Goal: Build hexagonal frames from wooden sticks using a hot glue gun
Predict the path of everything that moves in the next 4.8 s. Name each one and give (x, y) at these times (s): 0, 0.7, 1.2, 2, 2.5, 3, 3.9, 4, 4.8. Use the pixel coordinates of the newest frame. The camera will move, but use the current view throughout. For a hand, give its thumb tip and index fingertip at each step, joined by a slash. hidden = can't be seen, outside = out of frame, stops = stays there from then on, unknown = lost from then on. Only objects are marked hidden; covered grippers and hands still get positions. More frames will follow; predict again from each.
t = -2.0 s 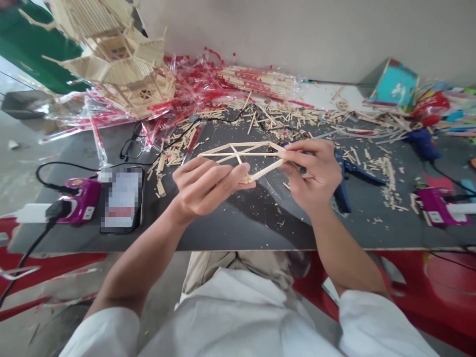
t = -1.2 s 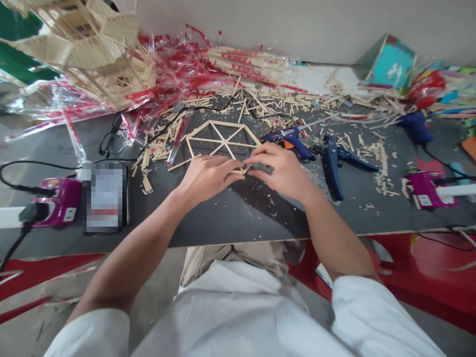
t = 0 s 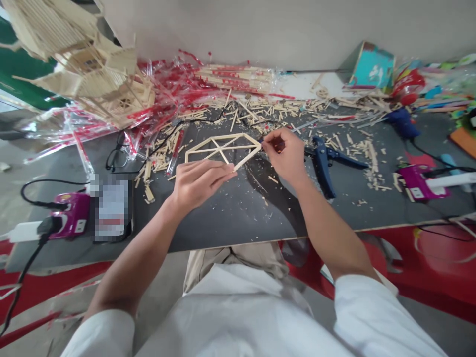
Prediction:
hexagonal wooden stick frame: (221, 152) (227, 151) (222, 159) (220, 172) (220, 172) (220, 172) (224, 176) stops
blue hot glue gun with orange trigger: (306, 150) (306, 150) (306, 150) (306, 150) (275, 144) (286, 139) stops
left hand: (232, 177)/(231, 174) (205, 127)/(198, 136) (198, 148)/(195, 150) (184, 137)/(178, 149) (183, 174)/(180, 170) (176, 166)/(166, 163) (221, 176)/(224, 176) (222, 176)/(226, 176) (191, 152)/(197, 147)
right hand: (260, 142)/(266, 143) (259, 138)/(260, 140) (253, 146)/(258, 142) (267, 138)/(266, 147) (270, 149)/(274, 133) (281, 145)/(288, 130) (255, 157)/(249, 150) (255, 157)/(246, 153) (251, 157)/(247, 157)

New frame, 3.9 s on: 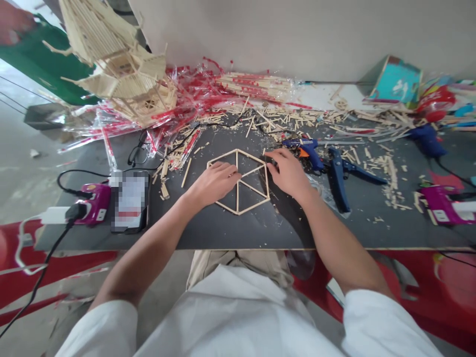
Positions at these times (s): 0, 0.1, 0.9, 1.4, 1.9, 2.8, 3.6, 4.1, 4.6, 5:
hexagonal wooden stick frame: (238, 180) (238, 180) (238, 177) (238, 177) (238, 177) (238, 177) (242, 197) (241, 191) (248, 185) (249, 184)
left hand: (234, 180)/(237, 180) (235, 180)/(238, 180) (207, 154)/(213, 150) (209, 150)/(214, 148) (217, 156)/(221, 153) (215, 155)/(214, 150) (231, 183)/(232, 179) (228, 180)/(223, 181) stops
right hand: (269, 164)/(263, 157) (269, 163)/(260, 159) (264, 163)/(260, 163) (263, 164)/(260, 164) (262, 165)/(259, 166) (262, 171)/(257, 166) (263, 164)/(268, 167) (285, 133)/(288, 137) (294, 86)/(286, 90) (281, 97)/(283, 94)

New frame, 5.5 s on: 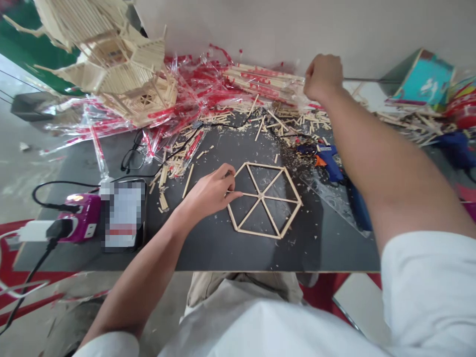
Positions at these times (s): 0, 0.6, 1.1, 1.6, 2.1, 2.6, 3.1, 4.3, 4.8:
blue hot glue gun with orange trigger: (326, 158) (326, 158) (326, 158) (326, 158) (326, 158) (326, 158) (326, 158) hidden (326, 141)
short wooden stick: hidden (265, 105) (237, 163) (242, 192) (239, 194) (249, 195) (250, 195) (251, 182) (229, 157)
left hand: (240, 193)/(230, 192) (240, 188)/(232, 190) (237, 173)/(234, 157) (232, 179)/(232, 180) (237, 187)/(235, 186) (240, 195)/(238, 195) (240, 195)/(237, 194) (243, 184)/(242, 185) (227, 167)/(224, 165)
right hand: (305, 81)/(307, 90) (267, 111)/(270, 111) (237, 171)/(241, 165) (251, 192)/(250, 193) (243, 195)/(241, 196) (267, 180)/(264, 182) (262, 196)/(260, 198) unknown

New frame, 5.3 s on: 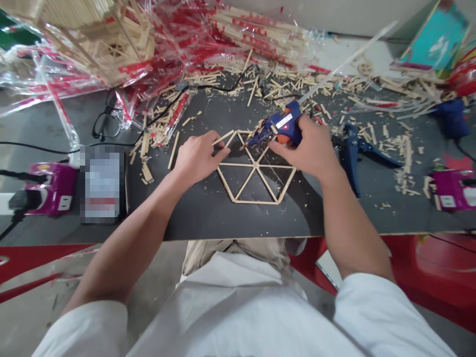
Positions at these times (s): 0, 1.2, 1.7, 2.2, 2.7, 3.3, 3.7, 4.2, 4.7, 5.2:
hexagonal wooden stick frame: (255, 166) (248, 147) stops
blue hot glue gun with orange trigger: (283, 125) (290, 126) (289, 127) (289, 127) (289, 127) (289, 127) (288, 127) (296, 124) (289, 129) (291, 128)
left hand: (225, 150)/(219, 148) (218, 147)/(211, 126) (217, 148)/(211, 125) (217, 148)/(210, 125) (217, 148)/(210, 124) (217, 148)/(210, 124) (217, 148)/(209, 123) (217, 148)/(211, 125) (217, 148)/(211, 124) (219, 145)/(215, 126)
right hand: (268, 143)/(282, 124) (275, 141)/(289, 117) (273, 141)/(283, 125) (273, 141)/(282, 125) (273, 141)/(282, 130) (272, 142)/(282, 129) (270, 141)/(282, 129) (278, 136)/(288, 127) (273, 144)/(282, 131) (272, 141)/(283, 127)

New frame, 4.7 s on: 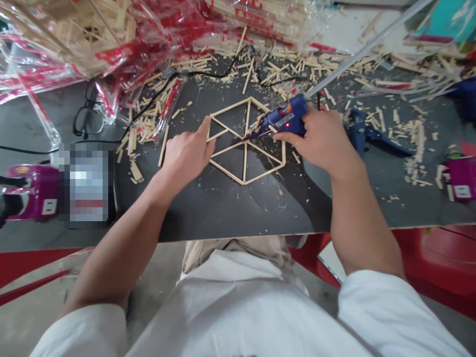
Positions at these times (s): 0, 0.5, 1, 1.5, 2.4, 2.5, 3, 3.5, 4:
blue hot glue gun with orange trigger: (289, 118) (290, 116) (249, 131) (246, 131) (248, 132) (250, 132) (250, 130) (253, 129) (262, 125)
short wooden stick: (217, 135) (214, 132) (207, 126) stops
left hand: (210, 142)/(203, 116) (212, 139)/(207, 118) (208, 132)/(209, 121) stops
right hand: (270, 136)/(281, 121) (269, 132)/(282, 115) (251, 150)/(250, 127) (249, 149)/(249, 129) (249, 147)/(250, 127) (250, 147)/(251, 127) (249, 148)/(250, 129) (249, 146)/(253, 129) (257, 144)/(261, 127)

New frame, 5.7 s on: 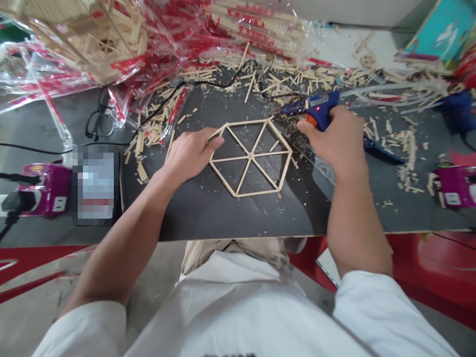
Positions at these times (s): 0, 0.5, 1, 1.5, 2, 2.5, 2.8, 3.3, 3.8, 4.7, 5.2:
hexagonal wooden stick frame: (250, 157) (249, 158) (249, 158) (249, 158) (249, 156) (249, 156) (248, 157) (249, 156) (250, 155) (266, 159) (264, 148)
blue hot glue gun with orange trigger: (316, 109) (313, 120) stops
short wooden stick: (216, 133) (237, 146) (230, 157) (229, 158) (233, 158) (233, 158) (233, 159) (234, 158) (241, 157) (243, 151) (240, 142)
left hand: (219, 141)/(219, 136) (229, 150)/(231, 149) (215, 136)/(216, 139) (224, 154)/(221, 146) (224, 159)/(220, 157) (225, 159)/(219, 158) (225, 159)/(220, 159) (223, 159)/(220, 158) (236, 157)/(236, 154) (233, 153)/(235, 144) (235, 145)/(231, 136)
right hand: (296, 124)/(316, 122) (245, 148)/(240, 147) (246, 153)/(245, 155) (245, 154)/(244, 156) (250, 147)/(246, 148) (245, 152)/(243, 155) (241, 151)/(243, 154) (260, 141)/(259, 145) (261, 152)/(262, 157) (277, 163)/(279, 164) unknown

